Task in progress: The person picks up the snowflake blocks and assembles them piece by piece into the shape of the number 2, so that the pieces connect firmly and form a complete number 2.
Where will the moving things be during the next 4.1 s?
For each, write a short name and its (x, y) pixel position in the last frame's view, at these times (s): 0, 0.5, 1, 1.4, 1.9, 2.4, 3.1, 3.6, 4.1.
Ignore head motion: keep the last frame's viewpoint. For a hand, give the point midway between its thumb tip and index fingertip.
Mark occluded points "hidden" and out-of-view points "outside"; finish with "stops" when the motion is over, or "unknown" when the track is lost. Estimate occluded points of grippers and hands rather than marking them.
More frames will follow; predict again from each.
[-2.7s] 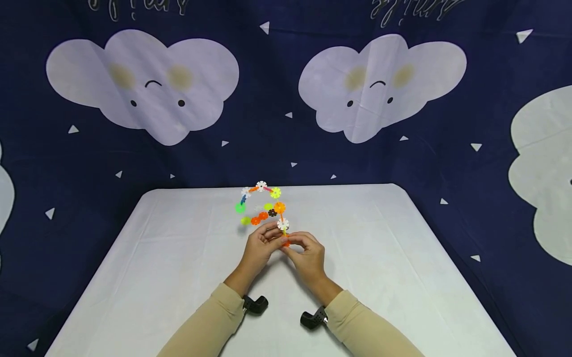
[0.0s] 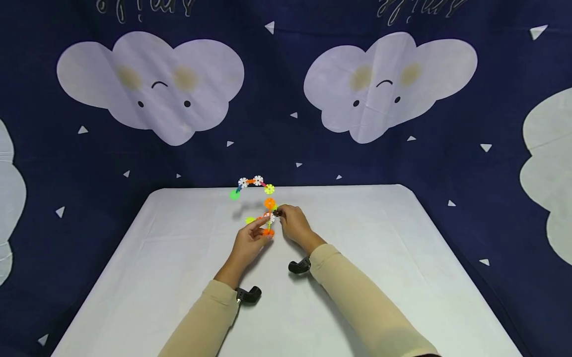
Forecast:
multicolored snowflake block chain: (270, 204) (269, 205) (276, 207) (280, 209) (287, 214) (292, 218) (290, 217) (272, 204) (251, 195)
orange snowflake block: (268, 233) (267, 234) (272, 236) (275, 239) (278, 242) (279, 245) (279, 245) (266, 232) (252, 225)
black snowflake block: (278, 212) (278, 220) (284, 232) (283, 236) (286, 239) (287, 243) (287, 243) (274, 228) (259, 219)
left hand: (271, 228) (271, 228) (276, 231) (279, 233) (283, 239) (285, 243) (285, 241) (273, 228) (256, 219)
right hand: (280, 214) (277, 221) (286, 234) (286, 237) (289, 240) (292, 242) (290, 241) (289, 225) (263, 223)

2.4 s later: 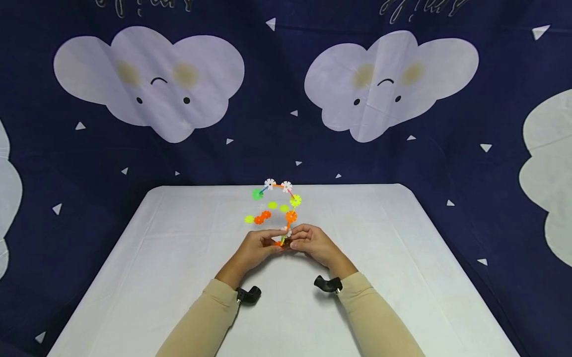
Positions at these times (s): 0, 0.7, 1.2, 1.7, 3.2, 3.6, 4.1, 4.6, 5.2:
multicolored snowflake block chain: (291, 216) (290, 216) (271, 202) (251, 194) (281, 208) (282, 209) (285, 212) (286, 212) (273, 206)
orange snowflake block: (279, 244) (278, 243) (266, 231) (251, 223) (270, 236) (270, 237) (273, 240) (273, 239) (268, 235)
black snowflake block: (287, 242) (286, 242) (274, 227) (259, 217) (279, 235) (279, 235) (281, 239) (280, 240) (276, 232)
orange snowflake block: (258, 220) (258, 220) (258, 220) hidden (289, 231) (289, 232) (288, 237) (287, 239) (282, 228)
left hand: (285, 242) (285, 240) (272, 226) (255, 217) (277, 232) (278, 233) (279, 238) (280, 237) (273, 230)
right hand: (292, 241) (290, 240) (289, 224) (262, 222) (291, 231) (291, 234) (291, 238) (290, 239) (293, 223)

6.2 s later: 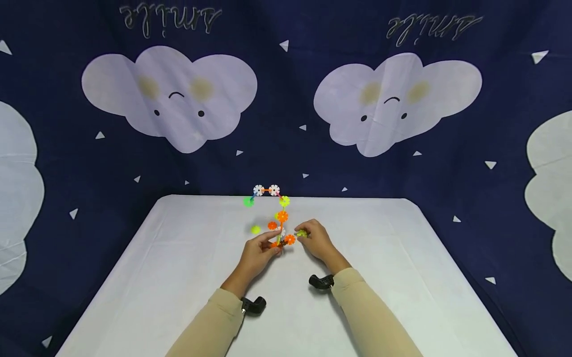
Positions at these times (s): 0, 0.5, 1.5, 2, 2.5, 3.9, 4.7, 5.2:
multicolored snowflake block chain: (282, 216) (283, 217) (287, 220) (292, 225) (295, 228) (266, 207) (282, 215) (284, 217)
black snowflake block: (282, 243) (283, 243) (285, 246) (285, 250) (287, 252) (274, 233) (283, 241) (284, 243)
orange snowflake block: (290, 239) (290, 240) (292, 242) (293, 247) (294, 250) (280, 227) (289, 238) (291, 240)
yellow-green snowflake block: (301, 233) (304, 241) (303, 240) (302, 244) (302, 248) (285, 222) (297, 234) (299, 237)
orange snowflake block: (272, 225) (272, 225) (272, 225) (272, 225) (272, 225) hidden (307, 231) (306, 232)
left hand: (282, 241) (282, 242) (284, 243) (286, 247) (288, 250) (271, 231) (281, 240) (282, 242)
right hand: (298, 234) (303, 242) (304, 241) (303, 245) (303, 249) (277, 240) (310, 232) (309, 232)

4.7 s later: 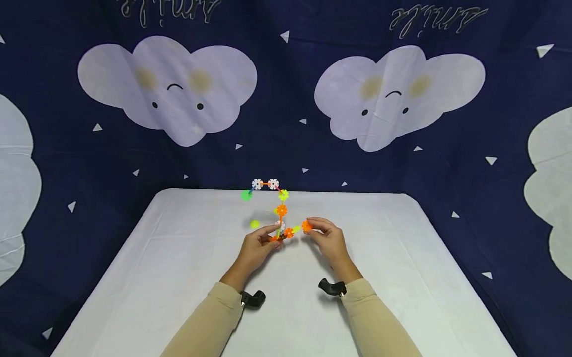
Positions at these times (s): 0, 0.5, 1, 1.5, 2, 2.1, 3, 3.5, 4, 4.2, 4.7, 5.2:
yellow-green snowflake block: (276, 211) (276, 211) (276, 211) (276, 211) (276, 211) (276, 211) hidden hidden (310, 226) (318, 224) (318, 225) (316, 230)
right hand: (309, 227) (309, 227) (307, 229) (308, 231) (307, 232) (308, 230) (279, 212) (281, 222) (311, 227) (319, 226) (320, 228) (318, 231)

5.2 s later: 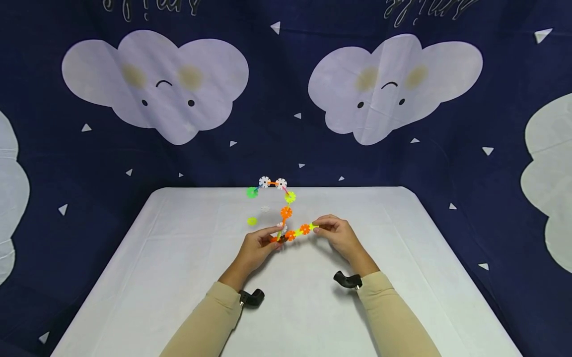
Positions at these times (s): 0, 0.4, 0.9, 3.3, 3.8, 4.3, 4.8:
multicolored snowflake block chain: (286, 212) (287, 213) (289, 215) (277, 204) (278, 206) stops
orange snowflake block: (305, 229) (304, 231) (304, 233) (301, 218) (301, 220) stops
yellow-green snowflake block: (312, 227) (311, 229) (311, 231) (308, 215) (309, 216) (310, 219) (311, 220)
right hand: (314, 227) (314, 230) (313, 232) (277, 233) (319, 218) stops

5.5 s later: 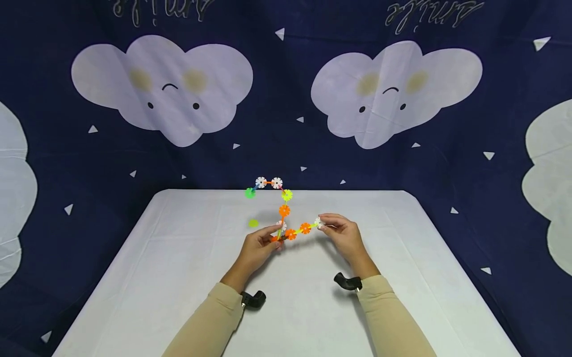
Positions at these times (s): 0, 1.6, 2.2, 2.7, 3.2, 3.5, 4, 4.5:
orange snowflake block: (305, 228) (303, 217) (303, 222) (305, 226) (307, 229) (306, 230) (306, 232) (306, 238)
yellow-green snowflake block: (313, 225) (310, 211) (310, 218) (313, 223) (315, 226) (314, 228) (315, 230) (315, 236)
white snowflake block: (318, 223) (316, 207) (316, 214) (320, 220) (321, 223) (320, 225) (321, 228) (321, 233)
yellow-green snowflake block: (253, 223) hidden (330, 219) (328, 218) (328, 222) (327, 225) (326, 228) (326, 233)

